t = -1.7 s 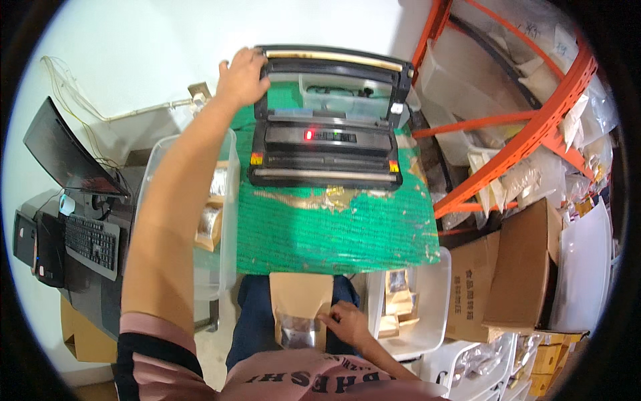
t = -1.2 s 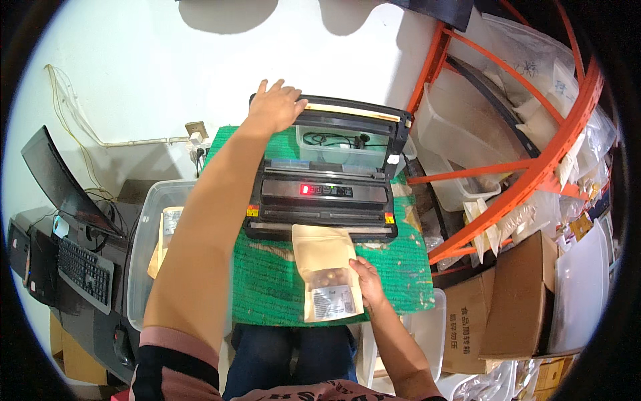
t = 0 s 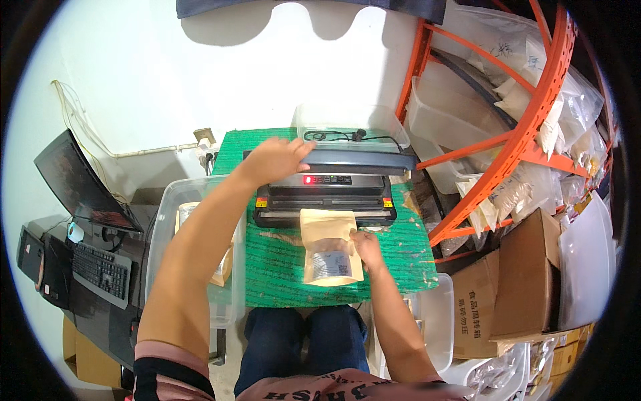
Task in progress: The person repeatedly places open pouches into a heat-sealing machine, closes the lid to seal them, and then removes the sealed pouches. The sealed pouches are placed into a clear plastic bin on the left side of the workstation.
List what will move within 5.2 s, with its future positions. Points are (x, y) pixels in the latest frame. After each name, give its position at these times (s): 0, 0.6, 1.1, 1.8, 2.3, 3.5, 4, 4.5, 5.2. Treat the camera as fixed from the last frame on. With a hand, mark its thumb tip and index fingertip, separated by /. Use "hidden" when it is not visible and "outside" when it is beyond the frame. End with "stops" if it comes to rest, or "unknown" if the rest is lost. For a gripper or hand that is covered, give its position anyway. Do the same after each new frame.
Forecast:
black and silver heat sealer lid: (329, 162) (329, 188) stops
kraft paper pouch with window: (190, 235) (190, 235) (190, 235) (190, 235) (190, 235) (164, 228) (301, 353) (317, 351) (317, 351)
left hand: (304, 170)/(309, 145) (316, 214)/(330, 189) (324, 183)/(331, 169) (288, 162)/(281, 155) (278, 158)/(273, 154) (129, 205)/(141, 201) (304, 351)/(302, 351) (316, 270)/(310, 288) (255, 164)/(251, 167)
right hand: (351, 232)/(348, 241) (350, 236)/(347, 246) (382, 169)/(393, 163) (379, 168)/(392, 163) (393, 166)/(396, 167) (388, 166)/(391, 169) (384, 165)/(387, 167) stops

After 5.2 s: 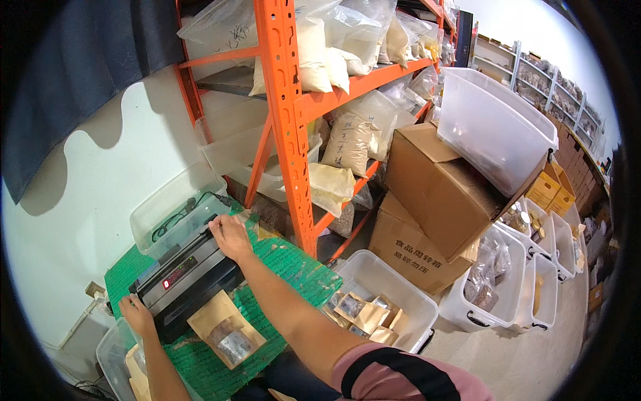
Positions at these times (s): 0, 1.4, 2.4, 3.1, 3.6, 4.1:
black and silver heat sealer lid: (185, 280) (185, 280) (185, 280) (187, 276) (162, 251) (148, 223)
kraft paper pouch with window: (226, 330) (226, 330) (226, 330) (227, 331) (252, 327) (390, 318)
left hand: (131, 295)/(131, 299) (134, 296)/(135, 300) (141, 298)/(141, 303) (191, 310)/(172, 290) (145, 267)/(135, 254) (117, 220)/(112, 217)
right hand: (210, 224)/(217, 225) (214, 221)/(220, 224) (224, 216)/(226, 225) (239, 303)/(251, 297) (283, 303)/(283, 308) (409, 315)/(403, 308)

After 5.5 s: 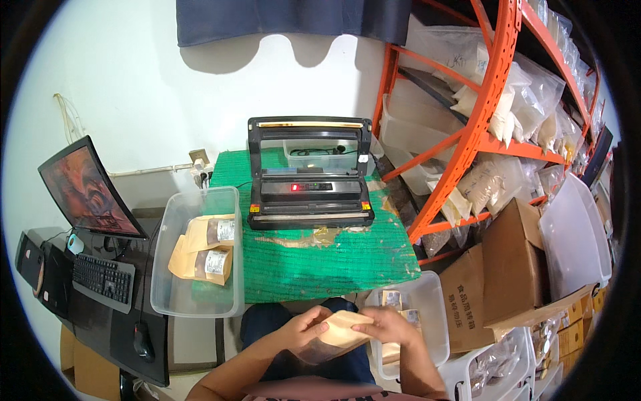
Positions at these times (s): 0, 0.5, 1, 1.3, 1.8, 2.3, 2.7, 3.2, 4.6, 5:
black and silver heat sealer lid: (309, 143) (309, 143) (306, 141) (307, 150) (310, 195) stops
kraft paper pouch with window: (334, 338) (319, 278) (312, 259) (312, 258) (313, 258) (313, 248) stops
kraft paper pouch with window: (212, 233) (212, 233) (212, 233) (212, 233) (212, 233) (212, 233) (212, 233) (212, 233) (206, 240) (206, 245)
kraft paper pouch with window: (202, 264) (202, 264) (202, 264) (202, 264) (202, 264) (202, 264) (202, 264) (202, 264) (202, 264) (204, 287)
left hand: (326, 325)/(332, 324) (297, 258)/(308, 263) (287, 241)/(296, 246) (287, 240)/(294, 246) (290, 235)/(295, 240) (303, 216)/(295, 206) (331, 189)/(323, 194) (207, 202)/(204, 201) (190, 235)/(193, 246) (190, 251)/(192, 257)
right hand: (353, 329)/(362, 325) (343, 203)/(353, 211) (326, 116)/(339, 118) (326, 147)/(338, 144) (330, 224)/(331, 190) (357, 177)/(362, 174) (366, 176)/(368, 175) (366, 176)/(366, 176) (360, 177)/(362, 177) (359, 179)/(361, 178)

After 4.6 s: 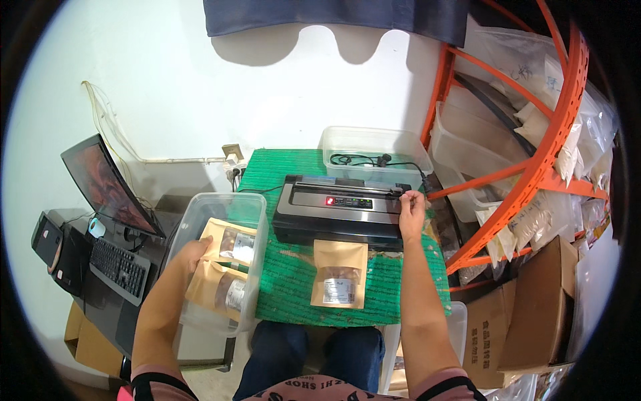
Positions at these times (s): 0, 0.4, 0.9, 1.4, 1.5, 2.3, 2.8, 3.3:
kraft paper pouch with window: (228, 244) (228, 249) (213, 216) (360, 323) (360, 338) (355, 349) (312, 361) (296, 350)
kraft paper pouch with window: (218, 290) (218, 295) (213, 276) (245, 332) (310, 399) hidden hidden (306, 384)
left hand: (212, 236)/(215, 247) (210, 252)/(213, 258) (187, 220)/(184, 228) (324, 355)/(321, 352) (343, 342)/(336, 341) (340, 336)/(330, 337) (291, 366)/(283, 362) (289, 367)/(271, 365)

